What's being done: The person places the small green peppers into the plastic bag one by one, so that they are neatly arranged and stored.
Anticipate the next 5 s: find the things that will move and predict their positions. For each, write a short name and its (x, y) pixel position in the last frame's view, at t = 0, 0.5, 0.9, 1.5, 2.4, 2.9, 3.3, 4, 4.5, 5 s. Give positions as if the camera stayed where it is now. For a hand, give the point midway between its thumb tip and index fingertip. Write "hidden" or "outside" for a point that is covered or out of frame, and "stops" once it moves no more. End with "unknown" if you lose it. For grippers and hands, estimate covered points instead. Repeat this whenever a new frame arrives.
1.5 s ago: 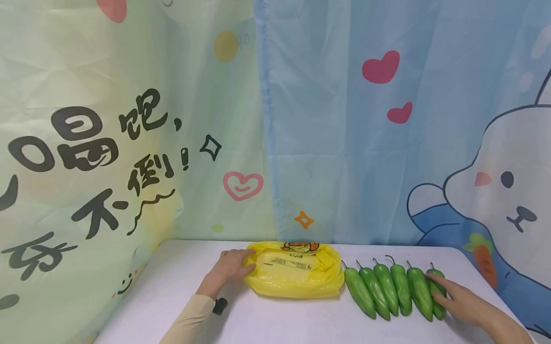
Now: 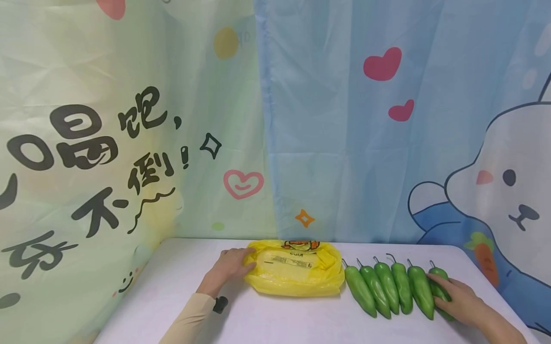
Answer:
small green pepper: (441, 292) (444, 293) (444, 292) (446, 287) (438, 281) (431, 277) (425, 275) (415, 272) (408, 270) (398, 266)
right hand: (433, 285) (434, 286) (434, 284) (437, 278) (429, 271) (422, 269) (417, 267) (407, 265) (400, 262) (390, 260)

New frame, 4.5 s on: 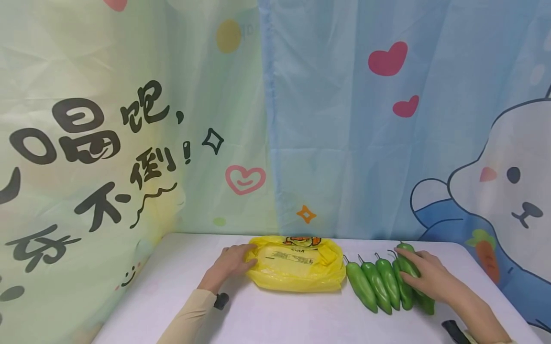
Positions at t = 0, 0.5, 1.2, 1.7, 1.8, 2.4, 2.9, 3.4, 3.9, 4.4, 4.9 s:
small green pepper: (409, 267) (400, 263) (385, 260) (377, 260) (375, 260) (367, 255) (356, 255) (345, 254) (337, 252) (330, 251) (324, 251)
right hand: (401, 259) (392, 257) (378, 255) (370, 256) (368, 255) (361, 250) (351, 250) (340, 251) (333, 249) (326, 246) (321, 247)

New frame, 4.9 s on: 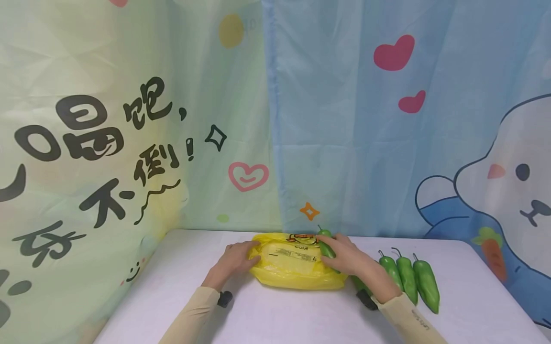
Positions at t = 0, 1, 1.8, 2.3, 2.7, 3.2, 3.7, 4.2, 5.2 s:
small green pepper: (327, 248) (318, 251) (310, 252) (305, 254) (300, 254) (292, 253) (285, 252) (278, 251) (269, 252)
right hand: (324, 244) (315, 246) (307, 248) (302, 250) (298, 250) (291, 250) (284, 248) (277, 246) (268, 246)

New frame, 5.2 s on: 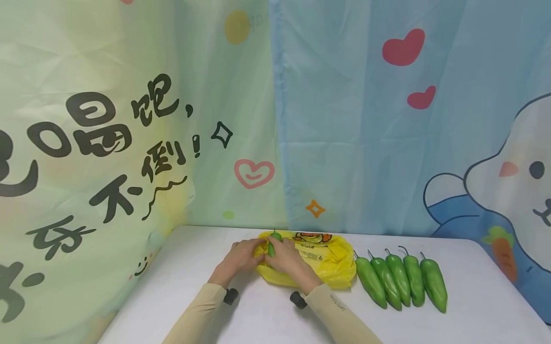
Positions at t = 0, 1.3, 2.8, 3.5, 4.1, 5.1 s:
right hand: (273, 244) (274, 248) (278, 248) (282, 247) (284, 248) (295, 250)

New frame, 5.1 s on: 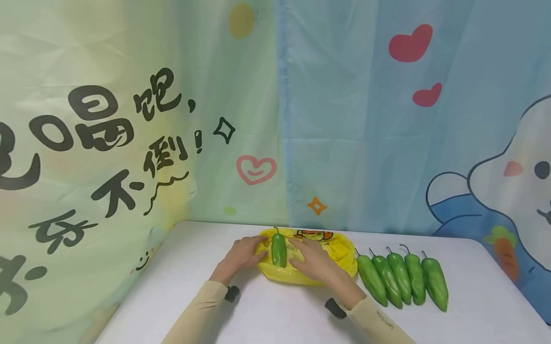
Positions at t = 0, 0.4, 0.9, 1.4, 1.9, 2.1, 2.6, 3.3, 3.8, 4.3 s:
right hand: (296, 247) (301, 248) (309, 250) (323, 248) (341, 250) (344, 251) (354, 255) (369, 261) (385, 263) (401, 263)

